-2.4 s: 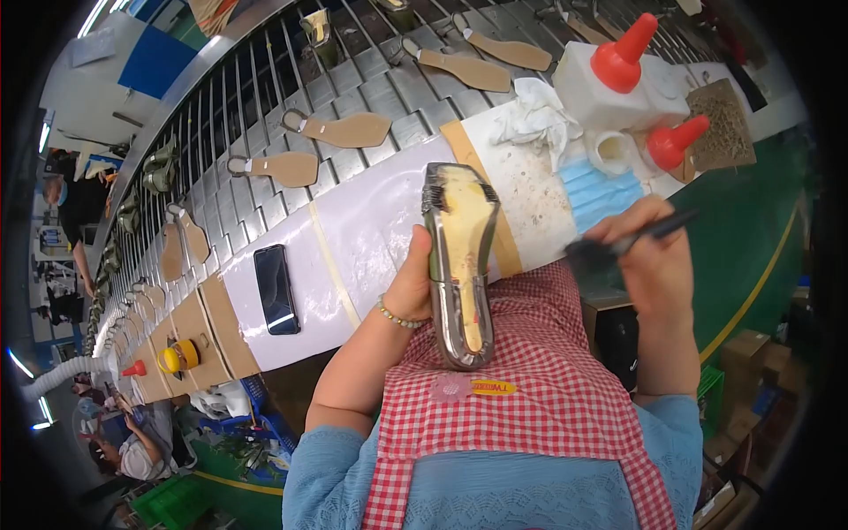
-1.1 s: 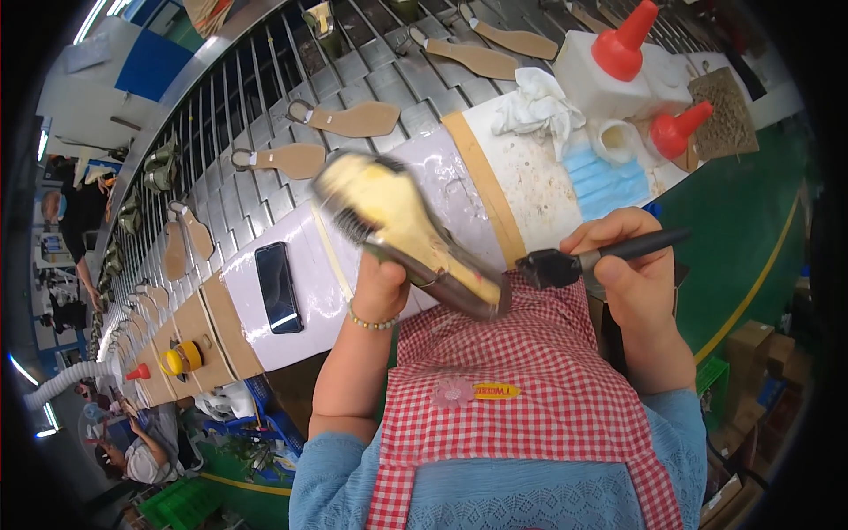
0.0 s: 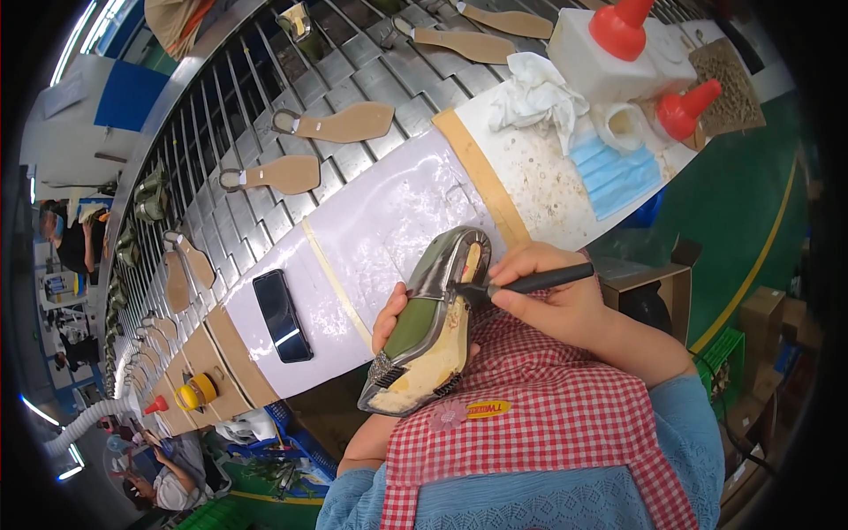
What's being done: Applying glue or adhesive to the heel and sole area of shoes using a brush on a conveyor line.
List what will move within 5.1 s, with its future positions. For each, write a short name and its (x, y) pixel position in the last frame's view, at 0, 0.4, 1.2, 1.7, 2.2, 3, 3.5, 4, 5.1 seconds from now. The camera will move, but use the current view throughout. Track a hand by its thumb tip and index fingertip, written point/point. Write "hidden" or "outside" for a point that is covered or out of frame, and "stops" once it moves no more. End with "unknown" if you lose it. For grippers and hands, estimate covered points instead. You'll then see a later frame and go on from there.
black glue brush: (519, 284) (526, 281) (509, 204) (484, 161) (513, 205) (582, 226) (593, 240) (531, 265) (470, 188)
olive green shoe on last: (427, 321) (338, 263) (177, 142) (221, 82) (236, 84) stops
olive green shoe on last: (151, 205) (151, 205) (151, 205) (151, 205) (151, 205) (151, 205) (151, 205) (151, 205) (188, 189)
right hand: (502, 298)/(504, 281) (502, 292)/(506, 275) (497, 217)/(500, 197) (473, 171)/(478, 157) (500, 216)/(503, 201) (571, 229)/(573, 220) (589, 240)/(581, 233) (524, 264)/(522, 252) (477, 187)/(470, 178)

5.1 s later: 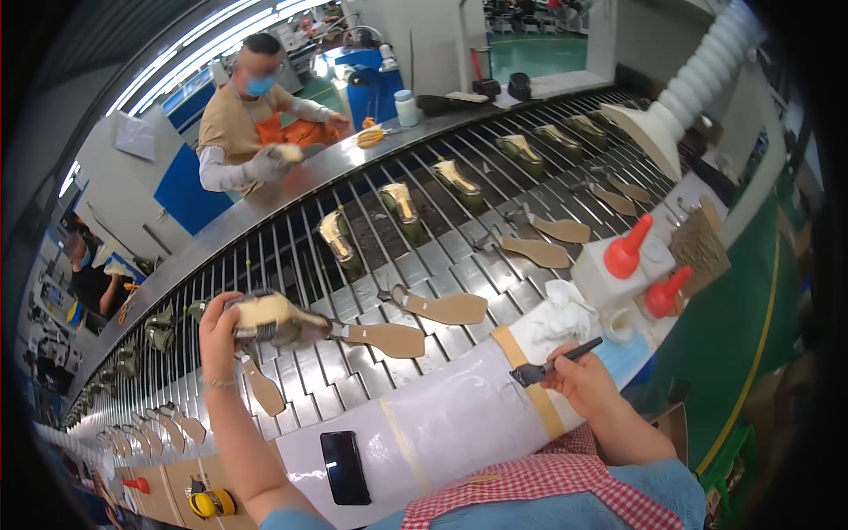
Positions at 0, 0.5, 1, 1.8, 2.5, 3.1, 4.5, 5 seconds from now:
black glue brush: (555, 362) (652, 313) (635, 315) (636, 316) (578, 456) (573, 487) (575, 480) (632, 385)
olive green shoe on last: (272, 319) (407, 437) (408, 434) (462, 453) (503, 459) (499, 463) (499, 471) (482, 469)
left hand: (234, 309)/(241, 296) (396, 398)/(381, 391) (429, 434)/(423, 409) (521, 461)/(476, 419) (530, 464)/(497, 435) (523, 463)/(493, 434) (510, 513)/(521, 474) (486, 506)/(497, 467)
right hand: (560, 360)/(555, 355) (643, 321)/(650, 310) (631, 325)/(634, 313) (654, 312)/(645, 317) (563, 469)/(565, 457) (556, 495)/(561, 484) (557, 491)/(563, 480) (621, 397)/(622, 377)

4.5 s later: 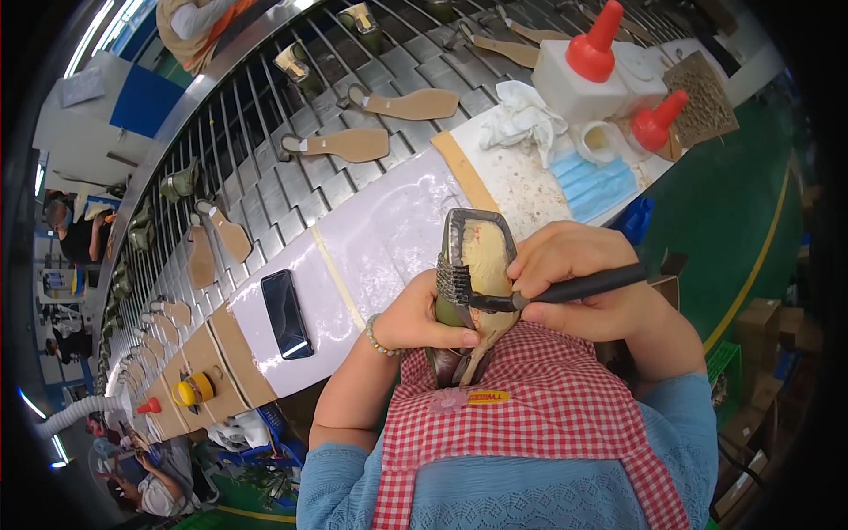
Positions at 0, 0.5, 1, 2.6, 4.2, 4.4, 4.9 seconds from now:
black glue brush: (556, 290) (627, 176) (613, 145) (536, 339) (507, 257) (492, 260) (477, 285)
olive green shoe on last: (472, 291) (455, 289) (418, 289) hidden (413, 316) (410, 317) (405, 324)
left hand: (477, 341)/(492, 288) (449, 328)/(465, 281) (401, 303)/(421, 270) unknown
right hand: (533, 306)/(539, 286) (613, 188)/(613, 165) (606, 154)/(612, 143) (507, 353)/(508, 334) (489, 267)/(493, 249) (472, 272)/(477, 256) (459, 295)/(459, 281)

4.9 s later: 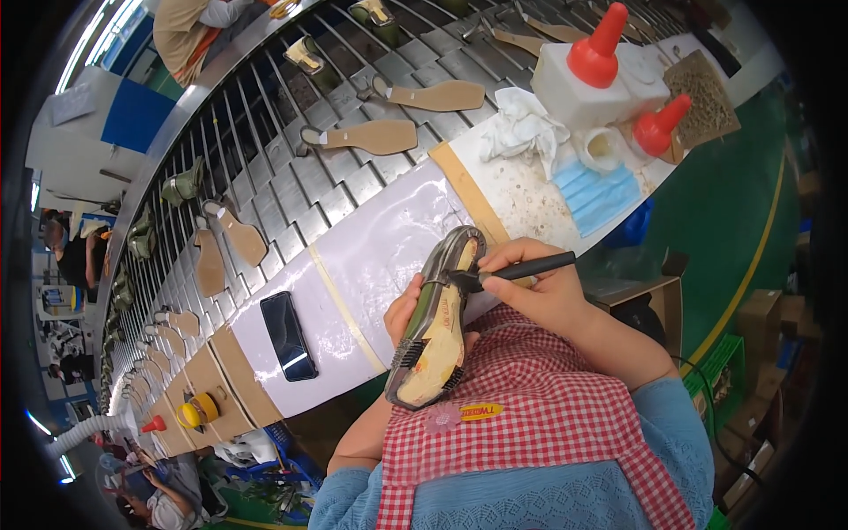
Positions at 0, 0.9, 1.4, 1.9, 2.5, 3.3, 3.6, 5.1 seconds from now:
black glue brush: (511, 272) (513, 220) (474, 177) (431, 164) (493, 190) (613, 157) (611, 153) (518, 344)
olive green shoe on last: (436, 318) (213, 231) (199, 109) (248, 108) stops
olive green shoe on last: (183, 184) (183, 184) (183, 184) (166, 208) (179, 163) (368, 297) (345, 306) (443, 326)
left hand: (475, 333)/(411, 291) (239, 221)/(249, 200) (235, 126)/(228, 108) (185, 175)/(194, 170) (162, 213)/(176, 207) (400, 315)/(369, 245) (356, 304)/(338, 277) (450, 314)/(418, 294)
right hand: (494, 283)/(493, 268) (501, 228)/(507, 211) (463, 185)/(473, 171) (422, 174)/(426, 165) (473, 204)/(475, 187) (604, 167)/(612, 153) (604, 164)/(610, 151) (499, 361)/(497, 341)

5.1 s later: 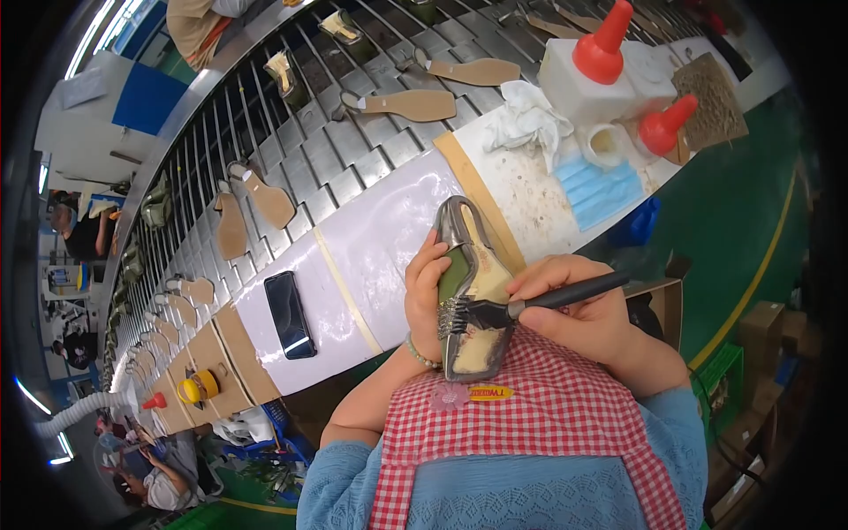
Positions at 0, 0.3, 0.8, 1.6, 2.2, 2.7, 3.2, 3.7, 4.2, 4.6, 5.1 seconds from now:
black glue brush: (546, 301) (545, 332) (546, 333) (526, 293) (527, 308) (532, 308) (645, 177) (619, 153) (617, 159) (606, 260) (500, 358)
olive green shoe on last: (470, 289) (469, 291) (465, 292) (450, 290) (455, 301) (453, 306) (435, 301) (412, 298) (396, 291) (431, 296) (436, 310)
left hand: (474, 281)/(445, 258) (475, 283)/(446, 262) (465, 286)/(439, 259) (418, 351)/(472, 275) (420, 361)/(477, 287) (416, 365)/(475, 294) (397, 339)/(444, 281) (376, 325)/(418, 277) (337, 295)/(412, 260) (376, 278)/(448, 268) (389, 290)/(451, 278)
right hand: (528, 317)/(527, 297) (520, 346)/(524, 326) (528, 351)/(529, 329) (496, 304)/(503, 284) (498, 319)/(508, 298) (499, 329)/(505, 309) (621, 185)/(627, 175) (610, 161)/(618, 151) (640, 159)/(627, 164) (617, 269)/(603, 248) (472, 371)/(478, 353)

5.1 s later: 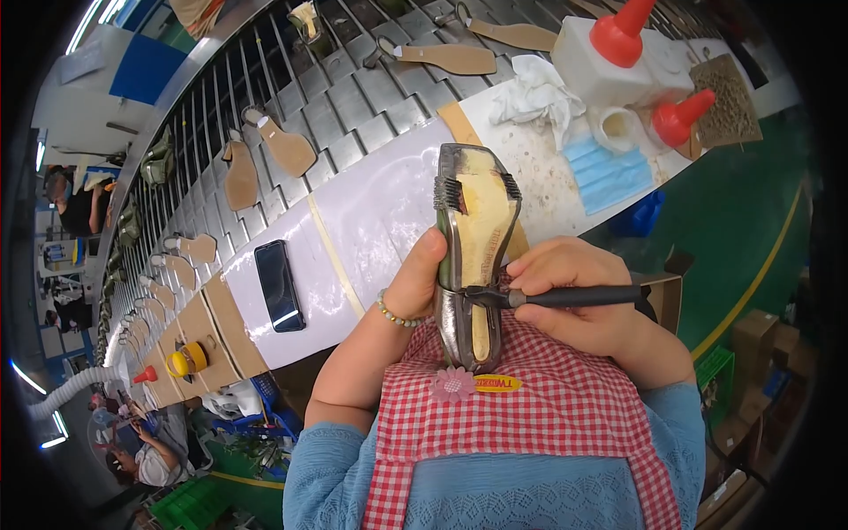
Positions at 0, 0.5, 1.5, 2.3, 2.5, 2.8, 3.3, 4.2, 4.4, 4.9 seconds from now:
black glue brush: (554, 297) (549, 302) (571, 235) (495, 267) (488, 276) (494, 273) (552, 227) (455, 154) (439, 160) (478, 197)
olive green shoe on last: (473, 254) (474, 262) (378, 278) (397, 298) (397, 298) (395, 295) (308, 224) (224, 82) stops
left hand: (431, 225)/(488, 224) (433, 232)/(493, 230) (430, 298)/(368, 235) (443, 335)/(389, 274) (442, 334)/(374, 273) (440, 332)/(375, 269) (262, 210)/(306, 180) (216, 91)/(210, 88) (214, 103)/(212, 104) (217, 226)/(178, 204)
right hand: (523, 313)/(532, 290) (520, 326)/(527, 303) (553, 243)/(558, 221) (472, 275)/(477, 258) (466, 290)/(468, 274) (468, 280)/(474, 264) (541, 232)/(545, 214) (443, 164)/(451, 152) (429, 168)/(438, 157) (465, 202)/(475, 182)

